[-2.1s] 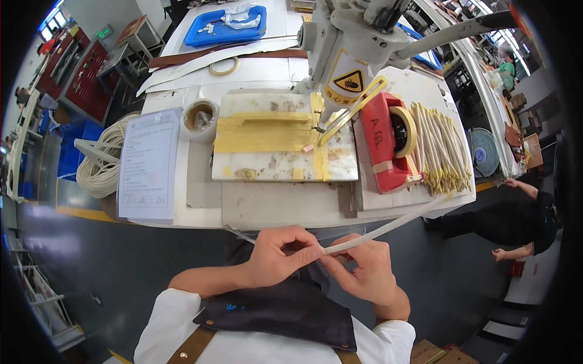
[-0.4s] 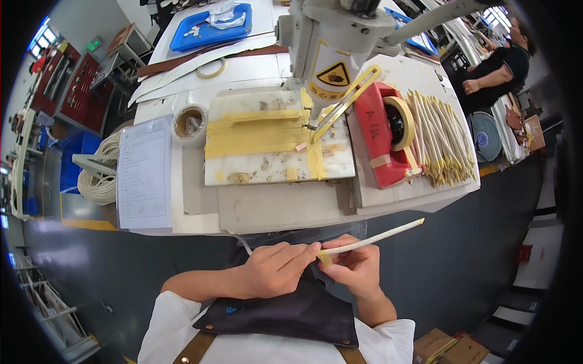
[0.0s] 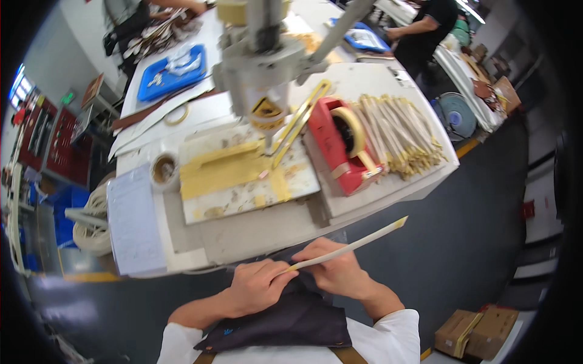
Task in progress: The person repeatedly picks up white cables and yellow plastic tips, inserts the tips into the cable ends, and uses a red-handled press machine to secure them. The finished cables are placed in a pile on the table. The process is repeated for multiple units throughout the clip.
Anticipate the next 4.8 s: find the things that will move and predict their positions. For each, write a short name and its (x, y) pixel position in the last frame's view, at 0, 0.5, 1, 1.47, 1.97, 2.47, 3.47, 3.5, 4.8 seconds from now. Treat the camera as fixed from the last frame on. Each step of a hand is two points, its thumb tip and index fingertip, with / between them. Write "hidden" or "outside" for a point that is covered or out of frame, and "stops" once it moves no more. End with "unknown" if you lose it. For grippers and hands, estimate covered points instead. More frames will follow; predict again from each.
white cable with yellow taped tip: (346, 249) (340, 244) (339, 242) (339, 236) (321, 234) (203, 188) (310, 255) (304, 255) (297, 229)
left hand: (294, 276)/(289, 271) (287, 275)/(291, 288) (288, 269)/(288, 261) (278, 268)/(282, 284) (259, 273)/(263, 270) (211, 270)/(215, 265) (295, 349)/(306, 343) (291, 342)/(301, 335) (288, 247)/(275, 251)
right hand: (308, 263)/(296, 257) (301, 272)/(295, 266) (291, 272)/(286, 257) (292, 279)/(285, 277) (276, 278)/(271, 275) (258, 280)/(260, 279) (426, 361)/outside (427, 362)/outside (424, 322)/(422, 323)

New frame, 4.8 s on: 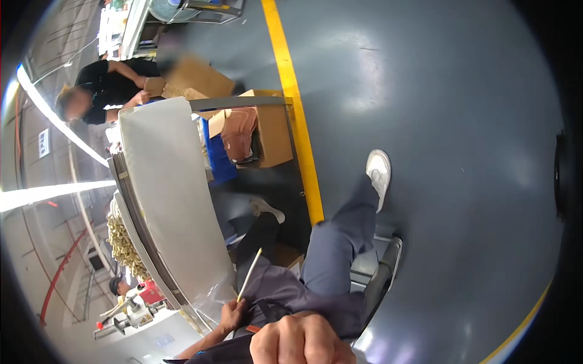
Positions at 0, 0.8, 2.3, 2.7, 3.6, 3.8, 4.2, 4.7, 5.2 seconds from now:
white cable with yellow taped tip: (249, 275) (267, 292) (260, 306) (264, 301) (271, 295) (270, 293) (271, 282) (261, 287) (245, 262)
left hand: (243, 300)/(244, 309) (268, 317)/(273, 320) (266, 324)/(272, 322) (271, 321)/(278, 319) (277, 317)/(285, 314) (280, 313)/(287, 314) (277, 303)/(283, 306) (259, 307)/(262, 307) (243, 281)/(242, 274)
right hand: outside outside (119, 262)/(125, 255) (119, 282)/(118, 274) outside/(159, 363) (239, 219)/(238, 210) (239, 242)/(236, 236) (260, 244)/(261, 241) (253, 208)/(253, 208)

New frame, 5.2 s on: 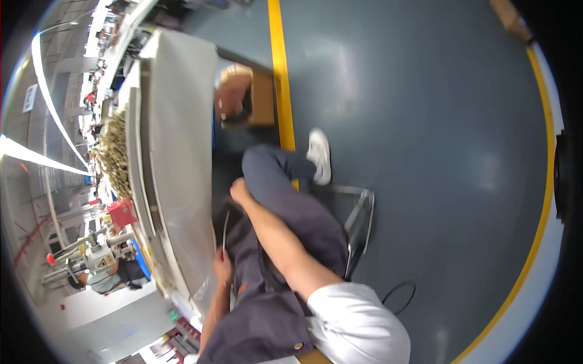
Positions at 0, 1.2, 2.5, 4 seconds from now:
white cable with yellow taped tip: (225, 232) hidden (236, 294) (198, 311)
left hand: (224, 250)/(222, 247) (270, 258)/(271, 258) (247, 314)/(253, 310) (207, 328)/(208, 324)
right hand: (231, 187)/(231, 188) (251, 223)/(255, 223) (223, 283)/(223, 280) (189, 296)/(187, 294)

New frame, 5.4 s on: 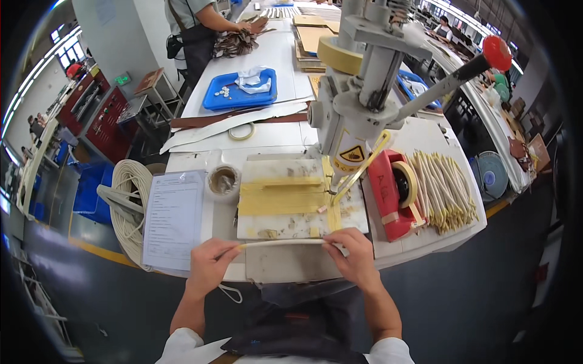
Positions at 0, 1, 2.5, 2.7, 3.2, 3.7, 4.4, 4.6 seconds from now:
white cable with yellow taped tip: (286, 242) (281, 217) (280, 217) (281, 217) (297, 236) (334, 257) (324, 206) (325, 196)
left hand: (237, 250)/(236, 245) (246, 224)/(243, 218) (233, 226)/(235, 220) (234, 226)/(235, 221) (238, 250)/(244, 248) (284, 287)/(291, 286) (287, 231)/(285, 226) (287, 221)/(287, 216)
right hand: (327, 245)/(328, 238) (334, 220)/(333, 216) (328, 222)/(327, 215) (327, 223)/(328, 217) (344, 229)/(348, 224) (350, 250)/(342, 243) (348, 185)/(353, 177) (345, 174)/(358, 161)

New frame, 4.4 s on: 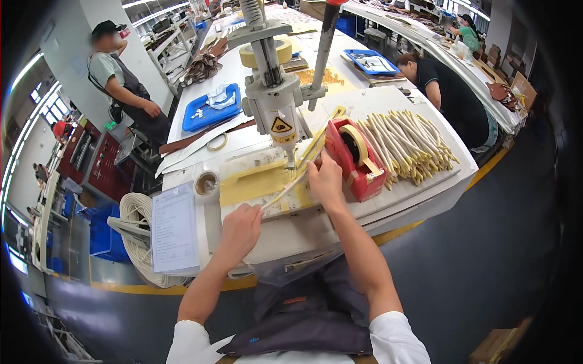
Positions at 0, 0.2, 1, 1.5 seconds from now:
white cable with yellow taped tip: (291, 186) (291, 177) (298, 180) (305, 179)
left hand: (262, 213)/(261, 210) (262, 205)/(262, 202) (271, 209)/(274, 199) (281, 205)/(284, 192)
right hand: (311, 163)/(314, 155) (307, 154)/(317, 140) (311, 166)/(318, 151) (314, 168)/(319, 153)

